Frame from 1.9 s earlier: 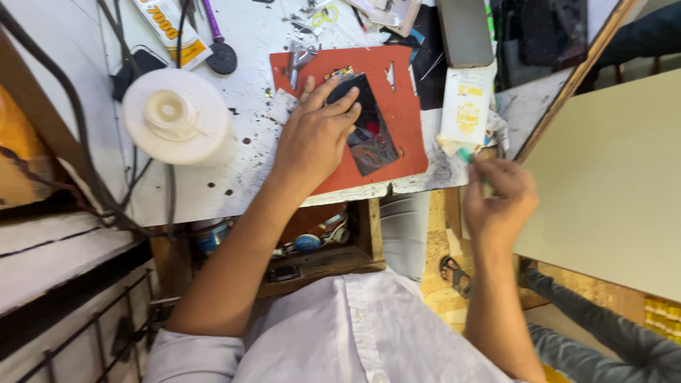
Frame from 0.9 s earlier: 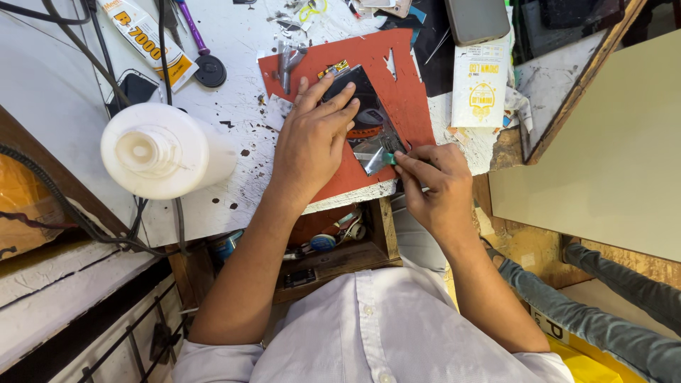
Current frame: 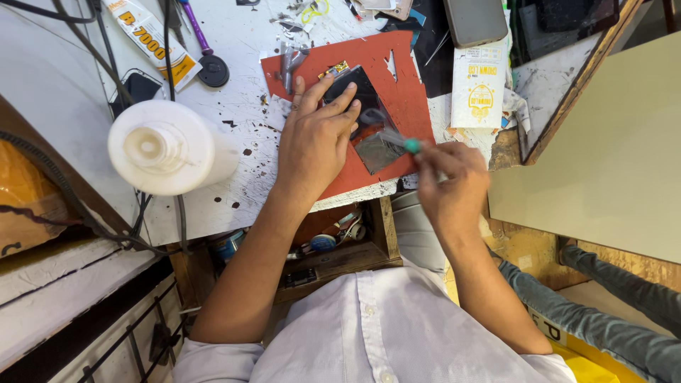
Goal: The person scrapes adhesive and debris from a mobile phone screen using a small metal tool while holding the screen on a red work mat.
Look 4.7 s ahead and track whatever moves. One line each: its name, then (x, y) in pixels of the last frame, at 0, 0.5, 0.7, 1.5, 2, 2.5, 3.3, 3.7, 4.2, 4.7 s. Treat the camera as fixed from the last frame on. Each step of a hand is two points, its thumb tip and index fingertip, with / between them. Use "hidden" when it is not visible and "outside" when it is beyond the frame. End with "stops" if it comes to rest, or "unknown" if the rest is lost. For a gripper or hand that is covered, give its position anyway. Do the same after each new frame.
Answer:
green-handled metal scraper blade: (412, 146) (433, 160) (416, 168) (388, 154) (401, 147) (479, 142) (396, 159) (389, 152) (401, 144) (479, 125)
right hand: (427, 153)/(427, 141) (444, 169)/(444, 156) (427, 175)/(426, 161) (398, 161)/(397, 150) (411, 156)/(411, 144) (484, 155)/(488, 141) (408, 166)/(405, 154) (399, 159)/(397, 148) (411, 152)/(411, 141) (485, 130)/(489, 119)

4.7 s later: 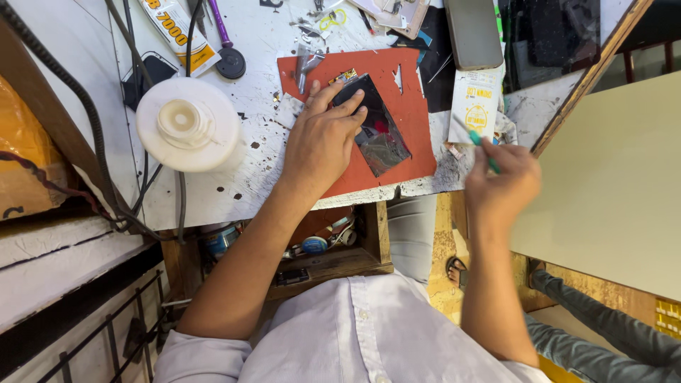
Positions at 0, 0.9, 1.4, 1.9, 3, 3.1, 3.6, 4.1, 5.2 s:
green-handled metal scraper blade: (476, 139) (394, 157) (392, 153) (418, 154) (392, 152) (392, 152) (394, 152) (412, 150) (391, 150)
right hand: (481, 145)/(486, 135) (405, 166)/(403, 154) (399, 160)/(401, 154) (427, 162)/(429, 150) (402, 159)/(401, 149) (402, 158)/(401, 148) (403, 159)/(405, 152) (421, 158)/(423, 144) (401, 158)/(403, 153)

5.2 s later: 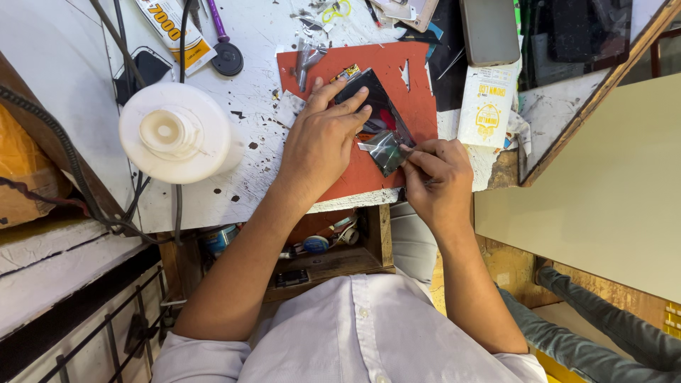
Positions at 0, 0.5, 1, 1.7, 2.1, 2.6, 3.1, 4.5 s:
green-handled metal scraper blade: (395, 152) (419, 144) (427, 170) (397, 152) (405, 146) (415, 154) (416, 175) (420, 145)
right hand: (405, 160)/(408, 155) (429, 152)/(429, 141) (436, 179)/(438, 167) (407, 162)/(409, 155) (415, 156)/(416, 147) (424, 164)/(425, 152) (425, 184)/(425, 171) (428, 155)/(431, 147)

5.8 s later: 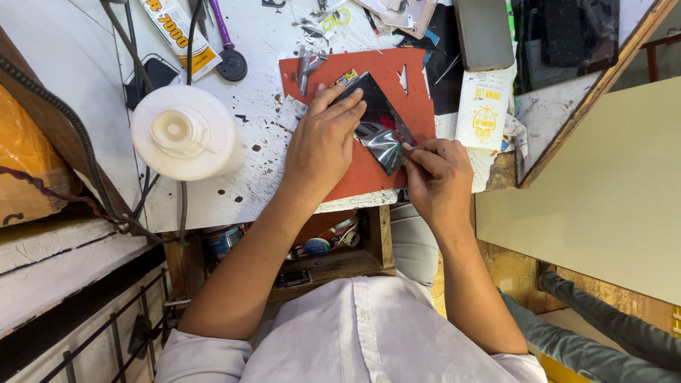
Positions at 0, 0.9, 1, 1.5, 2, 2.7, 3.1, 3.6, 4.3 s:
green-handled metal scraper blade: (397, 148) (449, 147) (446, 155) (404, 155) (401, 143) (428, 166) (402, 150) (416, 137) (419, 162)
right hand: (406, 159)/(410, 155) (457, 159)/(460, 148) (453, 167)/(458, 156) (412, 164)/(414, 154) (410, 150)/(412, 143) (437, 175)/(439, 163) (410, 161)/(412, 153) (426, 147)/(428, 137) (428, 169)/(430, 158)

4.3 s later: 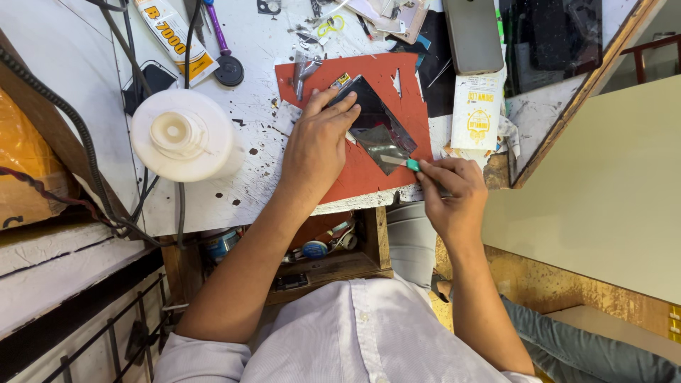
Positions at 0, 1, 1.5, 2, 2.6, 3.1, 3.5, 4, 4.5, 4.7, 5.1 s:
green-handled metal scraper blade: (413, 165) (415, 138) (425, 164) (390, 145) (424, 134) (438, 165) (401, 154) (394, 140) (457, 142) (436, 159) (395, 149)
right hand: (422, 172)/(424, 161) (423, 149)/(426, 138) (434, 172)/(436, 163) (397, 152)/(396, 142) (434, 145)/(436, 137) (446, 176)/(450, 165) (411, 163)/(412, 152) (401, 147)/(403, 139) (466, 153)/(470, 140) (444, 168)/(446, 157) (404, 157)/(405, 146)

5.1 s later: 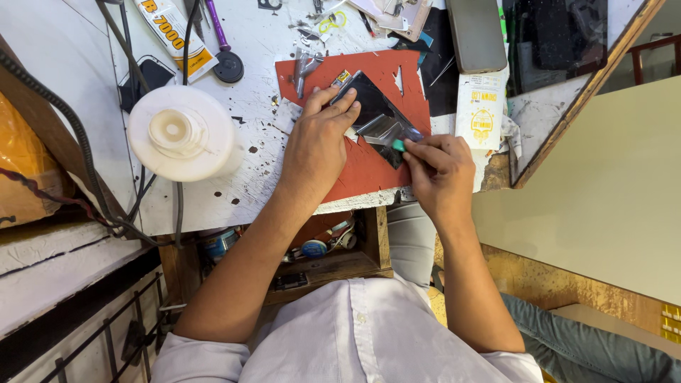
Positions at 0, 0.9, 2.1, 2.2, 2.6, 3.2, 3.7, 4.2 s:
green-handled metal scraper blade: (398, 146) (456, 140) (413, 141) (415, 140) (412, 143) (421, 140) (424, 135) (435, 137)
left hand: (339, 123)/(357, 102) (342, 123)/(356, 103) (398, 165)/(372, 100) (388, 151)/(373, 102) (399, 169)/(384, 99) (371, 129)/(377, 109) (371, 130)/(378, 109) (367, 133)/(377, 113)
right hand: (407, 154)/(408, 142) (462, 154)/(466, 143) (420, 152)/(422, 139) (421, 153)/(424, 139) (421, 155)/(422, 140) (428, 153)/(430, 139) (432, 146)/(431, 134) (444, 147)/(443, 137)

